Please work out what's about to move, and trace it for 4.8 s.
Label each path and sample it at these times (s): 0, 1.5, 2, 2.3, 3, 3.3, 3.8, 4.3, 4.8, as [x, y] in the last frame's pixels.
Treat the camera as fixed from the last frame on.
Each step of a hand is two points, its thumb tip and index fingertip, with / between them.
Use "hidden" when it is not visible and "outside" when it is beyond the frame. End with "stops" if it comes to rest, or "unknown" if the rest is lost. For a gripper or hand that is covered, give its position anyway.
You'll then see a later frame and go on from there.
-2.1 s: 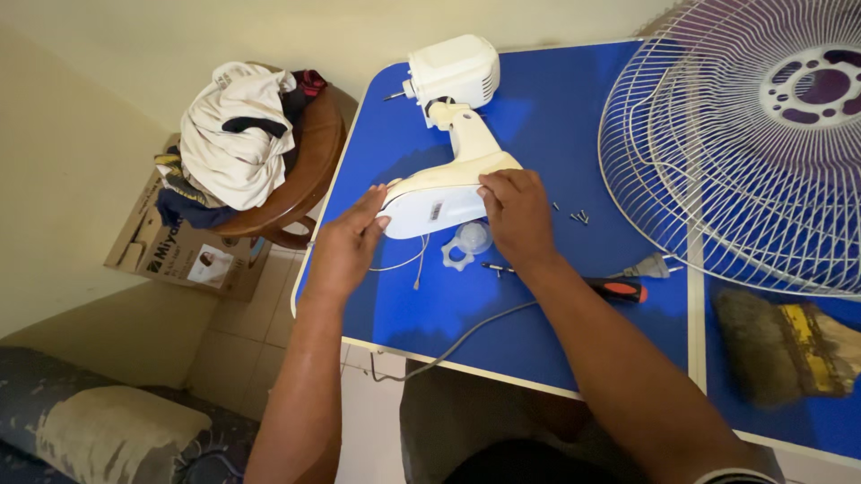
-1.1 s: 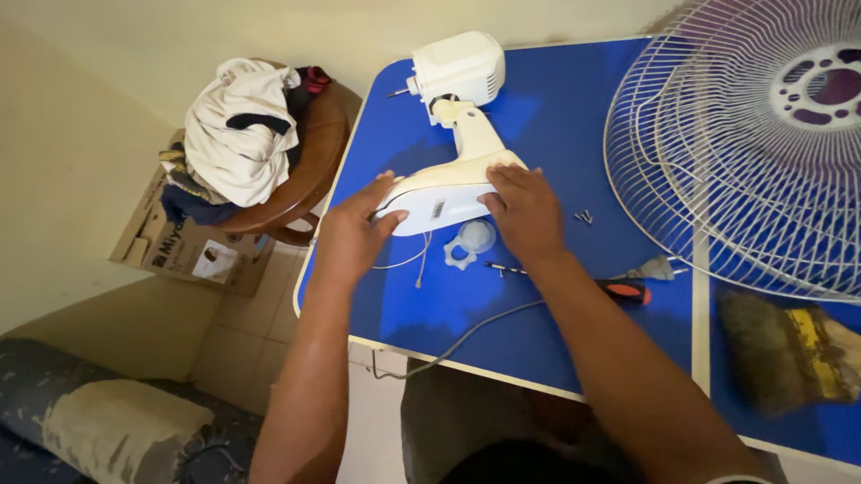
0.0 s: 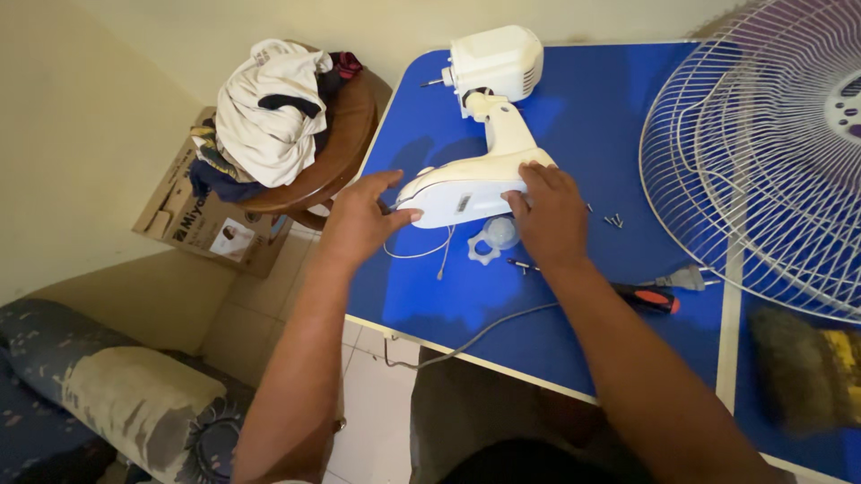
white fan body with motor and base: [506, 149] [507, 148] [508, 149] [508, 148] [509, 148] [508, 148] [506, 147] [518, 146] [522, 142]
left hand: [420, 217]/[402, 170] [425, 208]/[429, 168] [432, 211]/[431, 169] [431, 210]/[429, 170] [424, 218]/[416, 175] [426, 217]/[417, 176] [425, 218]/[416, 175] [434, 208]/[426, 169] [447, 210]/[436, 170]
right hand: [510, 195]/[524, 167] [509, 197]/[527, 170] [519, 197]/[528, 166] [534, 195]/[537, 159] [535, 196]/[542, 162] [541, 193]/[539, 157] [539, 193]/[538, 159] [574, 200]/[577, 171] [606, 202]/[608, 199]

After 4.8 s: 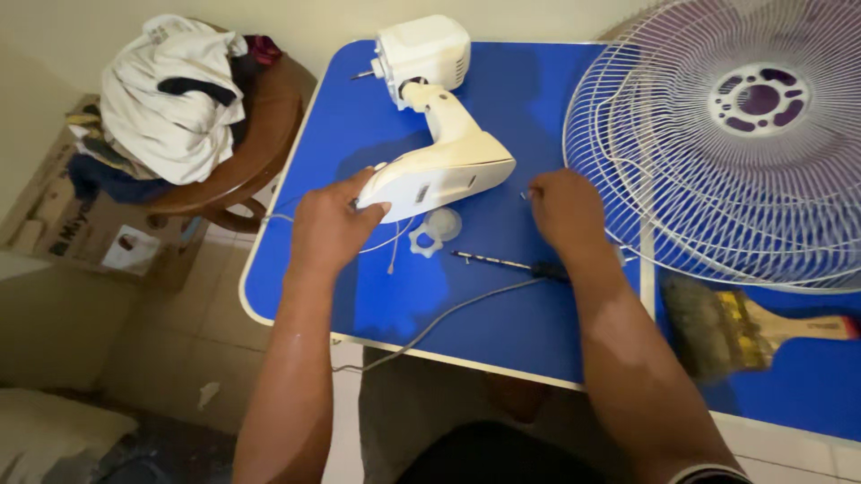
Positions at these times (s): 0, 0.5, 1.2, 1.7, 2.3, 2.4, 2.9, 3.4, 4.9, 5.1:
small metal screw: [525, 196] [479, 197] [402, 199] [406, 194] [401, 193] [401, 193] [400, 192] [399, 191] hidden hidden
left hand: [387, 209]/[371, 169] [389, 211]/[371, 171] [393, 205]/[379, 170] [395, 207]/[389, 164] [398, 203]/[390, 163] [396, 206]/[391, 166] [396, 209]/[390, 167] [398, 201]/[388, 168] [396, 192]/[390, 172] [396, 189]/[391, 169]
right hand: [535, 191]/[537, 188] [524, 199]/[523, 198] [409, 197]/[408, 191] [409, 199]/[409, 190] [403, 195]/[405, 191] [404, 194]/[408, 190] [402, 194]/[406, 190] [404, 194]/[407, 191] [424, 204]/[431, 195] [486, 241]/[490, 214]

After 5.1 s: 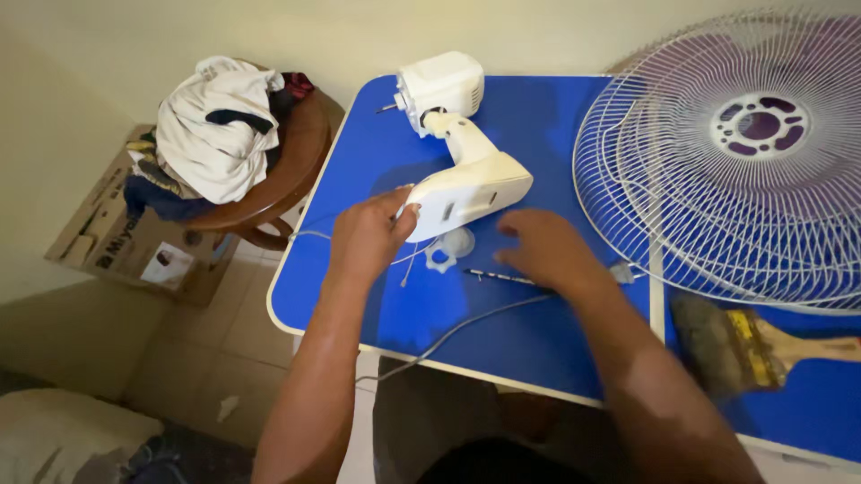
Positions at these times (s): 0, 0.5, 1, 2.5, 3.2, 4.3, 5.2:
screwdriver with black and red handle: [530, 281] [541, 279] [516, 243] [504, 268] [490, 277] [491, 278] [486, 285]
right hand: [501, 257]/[505, 231] [546, 287]/[546, 275] [513, 256]/[511, 246] [496, 261]/[482, 262] [475, 285]/[467, 271] [467, 285]/[462, 271] [460, 290]/[454, 277]

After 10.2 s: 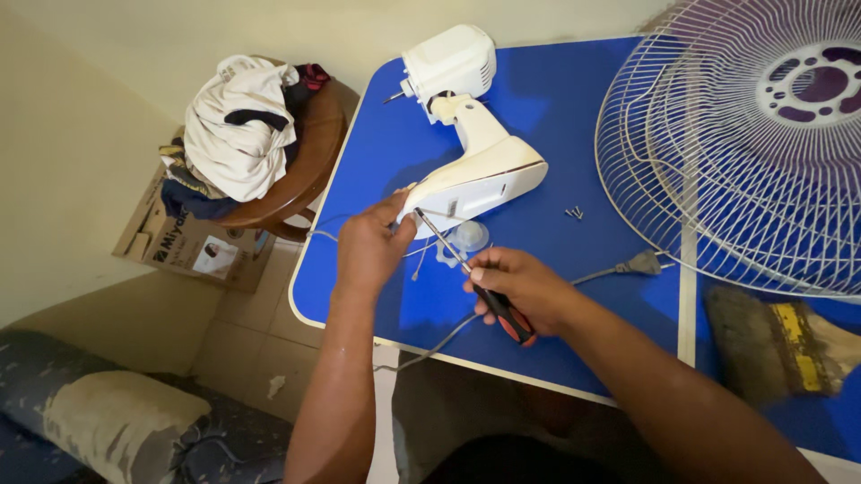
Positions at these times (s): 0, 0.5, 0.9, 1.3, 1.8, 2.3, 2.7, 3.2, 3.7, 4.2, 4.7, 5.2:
right hand: [476, 270]/[468, 272] [479, 254]/[472, 266] [467, 286]/[471, 273] [464, 284]/[460, 283] [472, 277]/[463, 279] [467, 285]/[460, 285] [466, 283]/[465, 278] [468, 275]/[464, 269] [457, 265]/[455, 274] [465, 285]/[453, 270] [465, 290]/[458, 272] [460, 293]/[456, 274]

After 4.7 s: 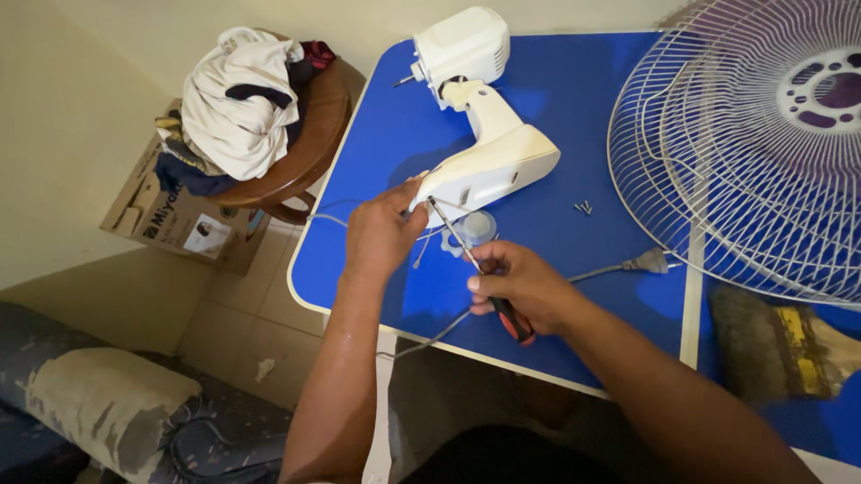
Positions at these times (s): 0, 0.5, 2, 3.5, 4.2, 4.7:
screwdriver with black and red handle: [486, 278] [486, 280] [485, 278] [486, 278] [550, 253] [547, 251]
left hand: [423, 205]/[420, 176] [421, 205]/[418, 177] [421, 208]/[416, 182] [422, 204]/[418, 178] [429, 204]/[428, 168] [444, 186]/[430, 165]
right hand: [472, 280]/[464, 262] [468, 283]/[463, 264] [470, 271]/[472, 269] [473, 272]/[466, 266] [549, 255]/[547, 249] [541, 260]/[547, 247]

